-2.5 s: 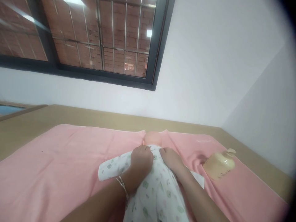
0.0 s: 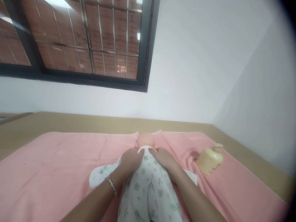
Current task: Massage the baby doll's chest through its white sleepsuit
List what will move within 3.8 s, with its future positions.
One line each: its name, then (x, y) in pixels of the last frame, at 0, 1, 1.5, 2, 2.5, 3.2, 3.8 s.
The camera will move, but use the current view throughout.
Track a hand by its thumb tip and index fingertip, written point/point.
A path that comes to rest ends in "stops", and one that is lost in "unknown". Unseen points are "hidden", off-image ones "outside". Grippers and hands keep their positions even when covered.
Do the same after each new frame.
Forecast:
right hand: (151, 148)/(154, 155) (151, 148)/(154, 155) (152, 148)/(153, 156) (154, 149)/(154, 157) (155, 149)/(154, 157) (155, 149)/(154, 156) (151, 153)/(153, 161)

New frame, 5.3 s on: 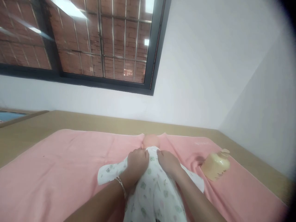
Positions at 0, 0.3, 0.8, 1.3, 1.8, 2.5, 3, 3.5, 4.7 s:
right hand: (159, 149)/(159, 158) (159, 149)/(158, 157) (156, 153)/(158, 158) (157, 152)/(159, 158) (157, 152)/(159, 159) (157, 148)/(159, 159) (158, 148)/(160, 159) (158, 148)/(160, 159) (159, 161)/(159, 166)

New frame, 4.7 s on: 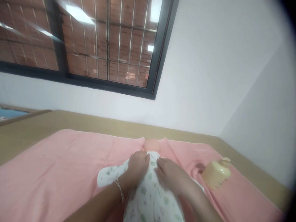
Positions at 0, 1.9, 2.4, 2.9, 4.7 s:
baby doll in white patterned sleepsuit: (151, 183) (151, 182) (152, 182) (153, 184) (153, 196)
left hand: (147, 154)/(146, 161) outside/(192, 221) outside/(189, 219) (180, 219)/outside unknown
right hand: (160, 166)/(160, 171) (152, 170)/(149, 155) (154, 167)/(153, 152) (154, 167)/(151, 154) outside

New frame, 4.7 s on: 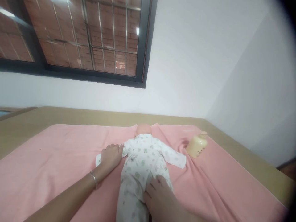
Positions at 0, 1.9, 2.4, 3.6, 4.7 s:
right hand: (146, 203)/(147, 200) (149, 194)/(148, 196) (141, 198)/(140, 196) (162, 154)/(159, 155) (164, 154)/(157, 148)

